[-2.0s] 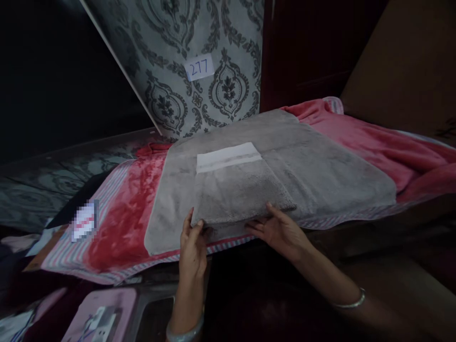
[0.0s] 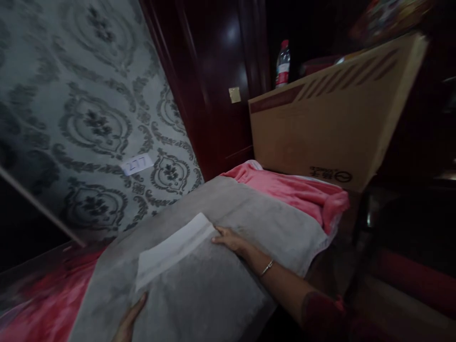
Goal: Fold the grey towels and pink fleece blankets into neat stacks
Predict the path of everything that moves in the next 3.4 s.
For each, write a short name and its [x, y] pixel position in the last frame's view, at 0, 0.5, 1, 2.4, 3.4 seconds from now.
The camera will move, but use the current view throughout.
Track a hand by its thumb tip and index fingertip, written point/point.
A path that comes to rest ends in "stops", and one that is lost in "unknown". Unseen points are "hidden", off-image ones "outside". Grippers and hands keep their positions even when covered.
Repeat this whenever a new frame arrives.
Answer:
folded grey towel with white band: [196, 285] [198, 266] [197, 286] [309, 242] outside
right hand: [212, 242]/[206, 234] [213, 240]/[204, 228] [213, 242]/[209, 224] [406, 212]/[369, 170] unknown

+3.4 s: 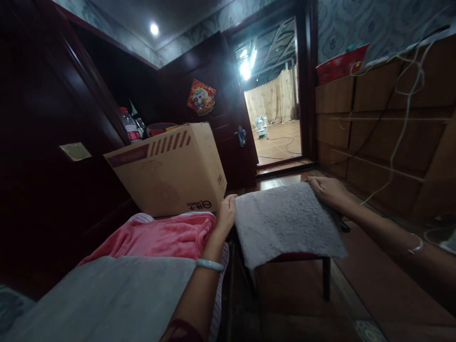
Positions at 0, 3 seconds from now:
large grey towel with red embroidery: [107, 304] outside
right hand: [306, 178]/[305, 188] [167, 276]/[176, 277]

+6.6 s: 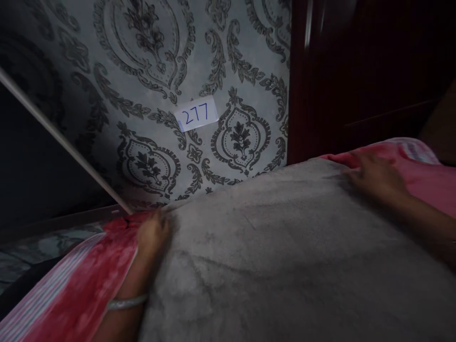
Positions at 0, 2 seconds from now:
large grey towel with red embroidery: [278, 261] [316, 299]
left hand: [170, 218]/[164, 211] outside
right hand: [341, 169]/[346, 155] outside

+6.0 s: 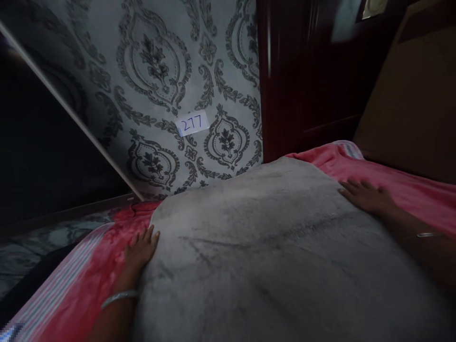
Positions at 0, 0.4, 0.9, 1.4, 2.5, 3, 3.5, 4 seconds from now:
large grey towel with red embroidery: [267, 252] [267, 252] [267, 252] [267, 252] [281, 274] [289, 270] [299, 295] [265, 263]
left hand: [164, 232]/[158, 224] [233, 208]/[232, 196] [165, 216]/[166, 208] [242, 246]/[238, 226] outside outside outside [231, 274]/[222, 248]
right hand: [338, 187]/[337, 181] [244, 207]/[236, 197] [305, 178]/[301, 170] [256, 235]/[250, 221] outside unknown

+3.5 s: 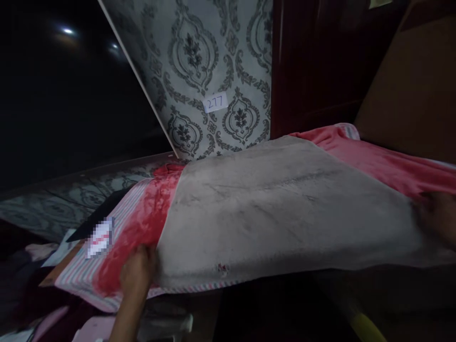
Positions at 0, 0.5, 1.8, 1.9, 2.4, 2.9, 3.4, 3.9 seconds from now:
large grey towel with red embroidery: [274, 207] [257, 196] stops
left hand: [157, 243]/[154, 247] [235, 198]/[230, 188] [196, 183]/[195, 178] [186, 184]/[185, 179] [206, 173]/[204, 169] [246, 165]/[244, 159] [193, 172]/[191, 169] [200, 173]/[196, 170]
right hand: [404, 195]/[410, 190] [274, 194]/[269, 184] [292, 164]/[292, 159] [313, 159]/[315, 155] [293, 155]/[294, 150] [260, 160]/[259, 155] [269, 158]/[268, 153] [304, 154]/[309, 151]

